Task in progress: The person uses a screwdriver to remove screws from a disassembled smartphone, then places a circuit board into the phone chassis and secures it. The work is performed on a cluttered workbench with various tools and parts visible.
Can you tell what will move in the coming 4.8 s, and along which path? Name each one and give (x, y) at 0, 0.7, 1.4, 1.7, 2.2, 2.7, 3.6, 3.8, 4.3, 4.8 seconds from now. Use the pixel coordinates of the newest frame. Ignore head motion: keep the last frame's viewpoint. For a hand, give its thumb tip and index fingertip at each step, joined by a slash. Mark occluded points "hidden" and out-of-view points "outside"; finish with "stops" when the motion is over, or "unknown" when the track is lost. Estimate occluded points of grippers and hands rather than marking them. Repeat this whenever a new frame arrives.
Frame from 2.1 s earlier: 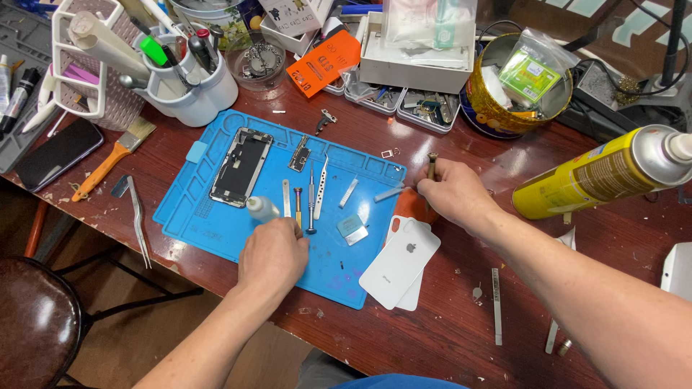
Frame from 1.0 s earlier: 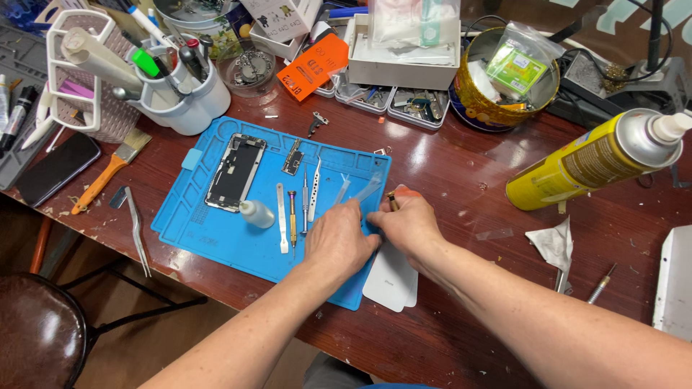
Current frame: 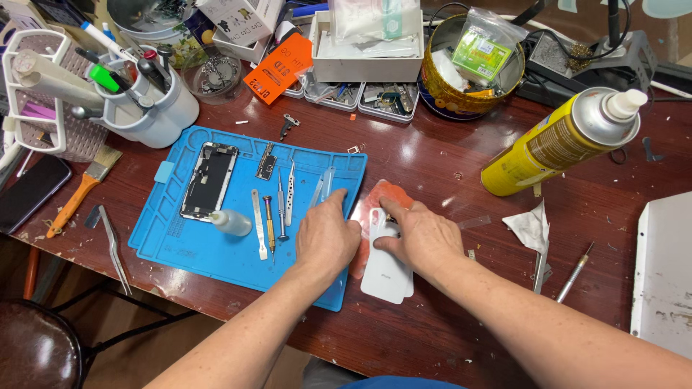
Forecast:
gold screwdriver with dark band: (370, 194) (376, 183) (358, 174) (377, 179) (393, 192) (406, 207) (412, 209) (409, 175) (451, 123) (477, 136)
white phone back glass with Apple logo: (386, 259) (412, 257) (415, 252) stops
white phone back glass panel: (409, 285) (432, 277) (427, 278) stops
narrow clear plastic blade case: (317, 191) (308, 196) (303, 158) (299, 166) stops
left hand: (348, 226)/(340, 191) (300, 212)/(290, 212) (297, 172)/(292, 173) (288, 179)/(287, 176) (287, 201)/(288, 202) (324, 228)/(319, 224) (306, 227)/(291, 206) (319, 201)/(327, 185) (365, 183)/(381, 165) (395, 197)/(414, 182)
right hand: (378, 249)/(384, 202) (358, 195)/(371, 193) (336, 189)/(354, 194) (357, 179)/(367, 200) (372, 194)/(384, 213) (389, 204)/(384, 222) (397, 209)/(396, 207) (401, 174)/(402, 166) (445, 125)/(504, 55) (471, 142)/(529, 83)

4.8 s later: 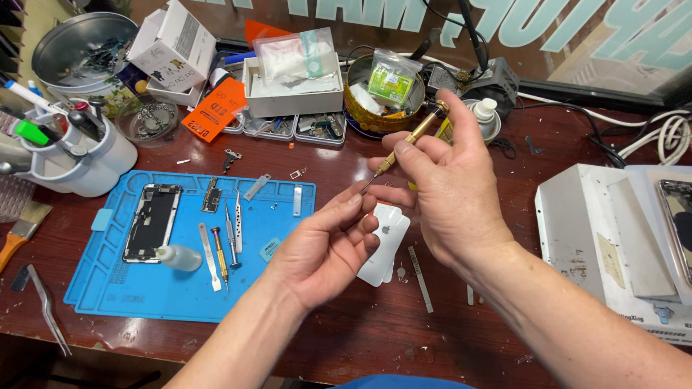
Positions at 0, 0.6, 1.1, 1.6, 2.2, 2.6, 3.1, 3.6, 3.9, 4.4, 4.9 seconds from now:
gold screwdriver with dark band: (410, 138) (402, 145) (432, 136) (640, 146) outside outside outside outside outside (494, 236) (479, 210)
left hand: (352, 199)/(367, 184) (347, 201)/(359, 189) (370, 192)/(386, 182) (529, 197)/(527, 182) outside/(691, 216) outside outside outside (633, 250)/(620, 237) (384, 271)/(379, 267) (423, 251)/(417, 245)
right hand: (405, 142)/(442, 93) (393, 143)/(435, 95) (421, 137)/(470, 85) (653, 148)/outside outside outside outside outside outside (483, 242)/(488, 240) (468, 252)/(459, 246)

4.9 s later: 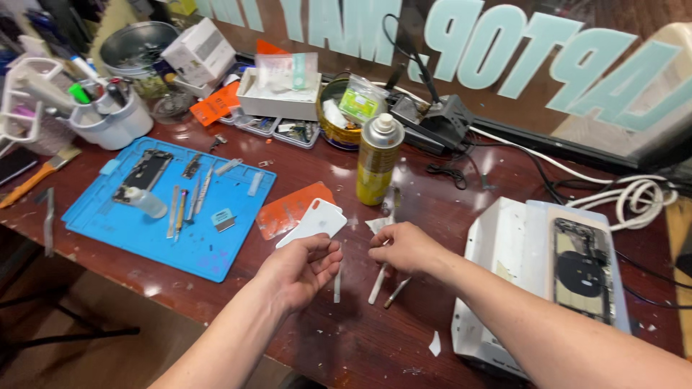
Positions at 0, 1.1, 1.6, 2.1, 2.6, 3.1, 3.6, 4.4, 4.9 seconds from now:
gold screwdriver with purple band: (181, 213) (191, 218) (269, 181) (480, 156) outside outside outside outside outside
left hand: (325, 242)/(327, 238) (169, 248)/(173, 247) (236, 225)/(252, 215) (401, 199)/(418, 188) (568, 210)/(581, 198) (571, 203)/(588, 193) (572, 198)/(596, 199) (585, 209)/(613, 207) (578, 211)/(600, 207)
right hand: (369, 254)/(369, 250) (193, 217)/(209, 214) (273, 184)/(290, 177) (475, 156)/(534, 107) outside outside outside outside outside

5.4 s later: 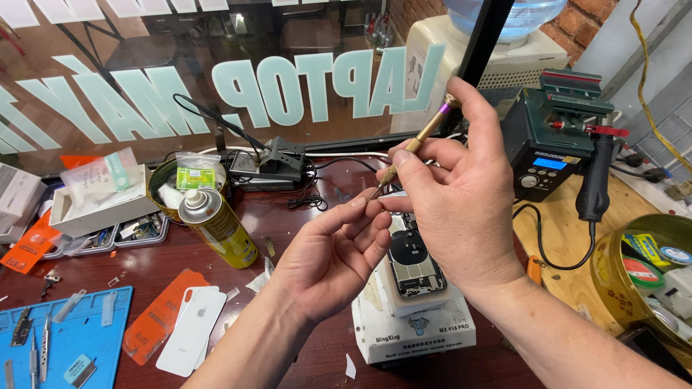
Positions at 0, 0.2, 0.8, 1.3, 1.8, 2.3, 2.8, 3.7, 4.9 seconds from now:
gold screwdriver with purple band: (415, 145) (416, 146) (418, 159) (394, 202) (377, 183) (392, 178) (380, 173) (433, 170) (440, 167)
left hand: (356, 200)/(377, 190) (356, 202)/(375, 191) (366, 210)/(379, 201) (354, 245)/(364, 235) (307, 259)/(320, 249) (302, 249)/(316, 240) (333, 225)/(345, 209) (376, 213)/(386, 199) (383, 210)/(392, 198)
right hand: (401, 152)/(444, 81) (401, 152)/(443, 82) (405, 165)/(443, 106) (385, 207)/(414, 163) (361, 183)/(405, 142) (378, 178)/(423, 139) (370, 178)/(408, 124) (428, 169)/(458, 122) (430, 170)/(463, 125)

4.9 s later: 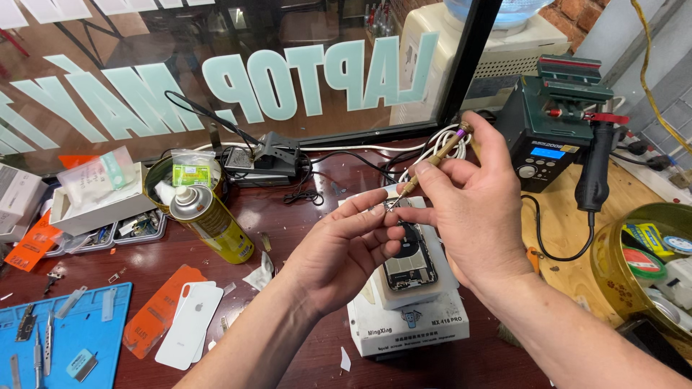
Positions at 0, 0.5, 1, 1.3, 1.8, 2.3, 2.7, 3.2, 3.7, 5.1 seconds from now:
gold screwdriver with purple band: (434, 161) (431, 164) (432, 166) (432, 166) (432, 169) (433, 174) (434, 175) (434, 178) (438, 179) (439, 167)
left hand: (376, 206)/(387, 193) (376, 208)/(385, 194) (376, 212)/(381, 200) (375, 212)/(380, 200) (376, 213)/(382, 201) (379, 214)/(386, 210) (380, 215)/(385, 212) (380, 217)/(386, 208) (380, 214)/(386, 213) (431, 236)/(405, 199)
right hand: (422, 164)/(458, 116) (420, 167)/(458, 113) (421, 167)/(461, 117) (423, 167)/(462, 118) (422, 172)/(462, 118) (424, 176)/(462, 128) (425, 176)/(464, 130) (426, 179)/(460, 133) (426, 179)/(459, 140) (433, 168)/(463, 128)

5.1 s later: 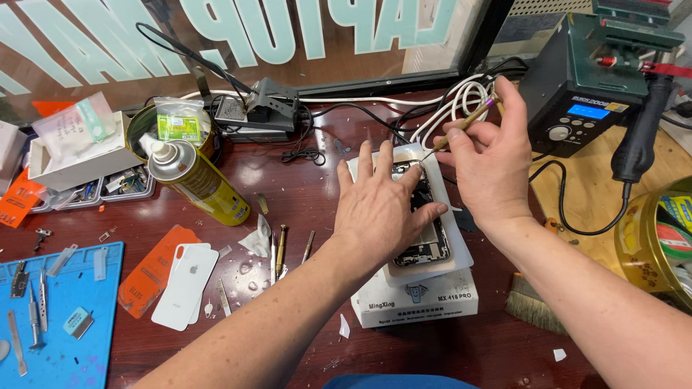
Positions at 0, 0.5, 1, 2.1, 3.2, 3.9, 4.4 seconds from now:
gold screwdriver with purple band: (460, 129) (447, 125) (446, 125) (451, 130) (426, 131) stops
right hand: (452, 130)/(494, 81) (439, 133)/(472, 76) (438, 131)/(471, 74) (442, 134)/(484, 81) (427, 129)/(433, 89) (410, 140)/(428, 126) (415, 135)/(431, 118)

